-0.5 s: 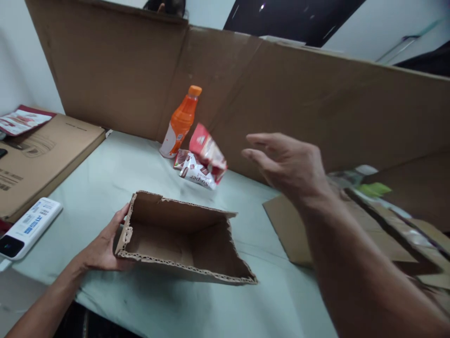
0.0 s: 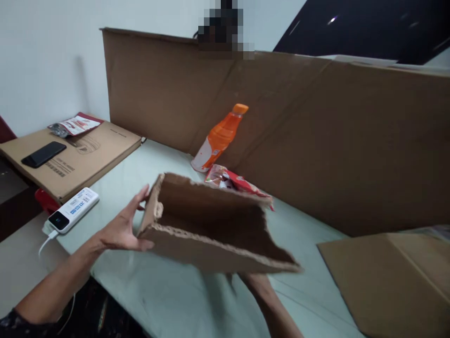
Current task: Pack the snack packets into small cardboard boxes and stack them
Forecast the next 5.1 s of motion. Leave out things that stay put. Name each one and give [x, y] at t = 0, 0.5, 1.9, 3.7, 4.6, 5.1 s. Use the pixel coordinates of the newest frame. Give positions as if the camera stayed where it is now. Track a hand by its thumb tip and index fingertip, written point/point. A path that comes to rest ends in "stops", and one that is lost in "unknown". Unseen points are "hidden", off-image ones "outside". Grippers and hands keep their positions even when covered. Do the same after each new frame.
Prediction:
small open cardboard box: [214, 225] hidden [166, 109] stops
cardboard box with torn edges: hidden hidden [430, 323] [240, 292] hidden hidden
orange and white snack packets: hidden hidden hidden [336, 197] [248, 204] [248, 204]

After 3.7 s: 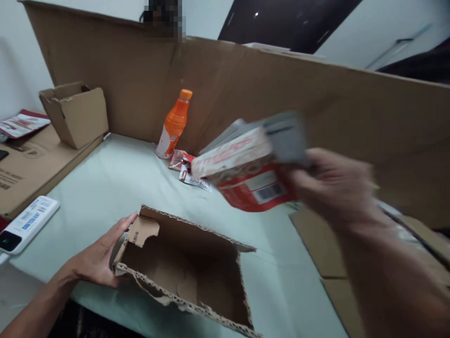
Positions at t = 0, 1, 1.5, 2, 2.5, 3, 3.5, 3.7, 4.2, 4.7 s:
cardboard box with torn edges: [184, 268] hidden hidden hidden hidden hidden [82, 131] stops
small taped cardboard box: outside outside outside outside [265, 323] [254, 302] [222, 271] [211, 263] [205, 262] [205, 259]
orange and white snack packets: [250, 169] [198, 188] stops
white Super Meal packet: hidden hidden hidden hidden [253, 290] [205, 273] [309, 168] [247, 138] [207, 174] [207, 174]
red and silver snack packets: hidden hidden hidden hidden [195, 284] [195, 284] [195, 284] [195, 284] [185, 274] [255, 129]
right hand: [292, 170]/[287, 174] [229, 222]/[224, 217] [214, 212]/[209, 201] outside outside [238, 288]/[215, 269] [356, 199]/[337, 202] [288, 154]/[285, 144] [203, 270]/[199, 277] [283, 137]/[269, 137]

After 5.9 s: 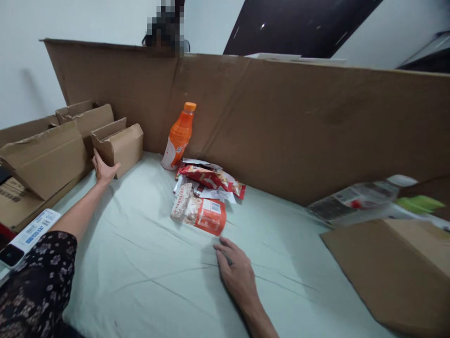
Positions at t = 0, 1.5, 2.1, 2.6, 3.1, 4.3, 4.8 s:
small taped cardboard box: [120, 148] [125, 140] stops
long cardboard box with flaps: hidden outside outside outside [199, 297] [220, 311] [134, 212]
bunch of white Super Meal packets: hidden [337, 326] [237, 332] [222, 321] outside [240, 236] [240, 236]
large red snack packet: hidden outside outside outside outside [255, 199] [228, 207]
left hand: [120, 165]/[95, 148] [185, 321]/[189, 249] outside/[186, 254] outside/[188, 259] [149, 314]/[148, 230] [139, 330]/[141, 237] unknown
right hand: [219, 251]/[211, 248] outside outside outside outside [272, 227]/[254, 212] [233, 233]/[230, 217]

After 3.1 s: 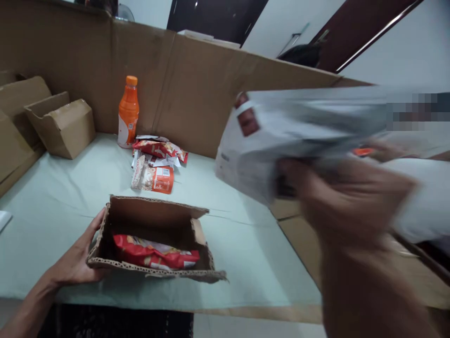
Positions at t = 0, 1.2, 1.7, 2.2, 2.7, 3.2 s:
long cardboard box with flaps: [155, 242] [169, 245] [95, 192] [37, 152] stops
cardboard box with notched flaps: [372, 256] [372, 256] [372, 256] [372, 256] [372, 256] [352, 243]
bunch of white Super Meal packets: [295, 141] [182, 193] [182, 193] [188, 187] [183, 177] [176, 186]
large red snack packet: [155, 253] [185, 161] [172, 173] [182, 174] stops
left hand: [115, 266]/[106, 204] [107, 280]/[101, 212] unknown
right hand: [275, 169]/[281, 184] [197, 178]/[187, 172] [179, 193]/[176, 181] [214, 184]/[218, 178] [205, 174]/[206, 167] [342, 219]/[337, 209]

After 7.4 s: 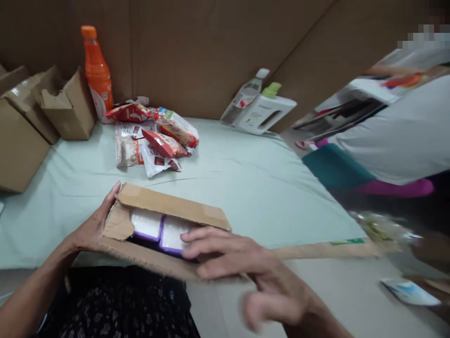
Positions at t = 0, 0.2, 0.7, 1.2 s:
taped cardboard box with notched flaps: [165, 233] [160, 239] [154, 234] [144, 221]
purple pack with white top: [176, 235] [176, 235] [177, 236] [215, 175]
left hand: [125, 246]/[117, 182] [117, 253]/[111, 188] [124, 254]/[117, 190] [104, 245]/[95, 188]
right hand: [250, 301]/[200, 269] [186, 240]/[166, 219] [190, 246]/[161, 216] [216, 169]/[220, 155]

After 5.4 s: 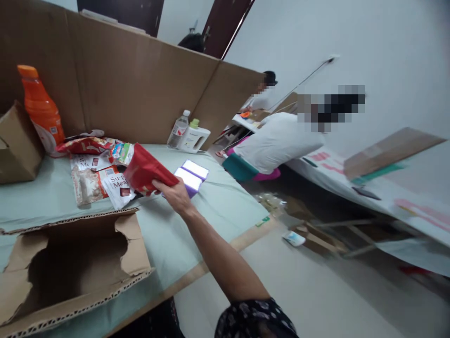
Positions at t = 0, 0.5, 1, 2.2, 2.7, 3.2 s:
taped cardboard box with notched flaps: [74, 268] [86, 265] [98, 262] [97, 283] [91, 295] [113, 306]
large red snack packet: [148, 172] [159, 205] [165, 201] [173, 227] [172, 221] [203, 188]
right hand: [150, 180]/[148, 180] [168, 202]/[165, 194] [173, 199]/[171, 192] [193, 245]/[180, 204] [158, 242]/[163, 240] [157, 249]/[147, 240]

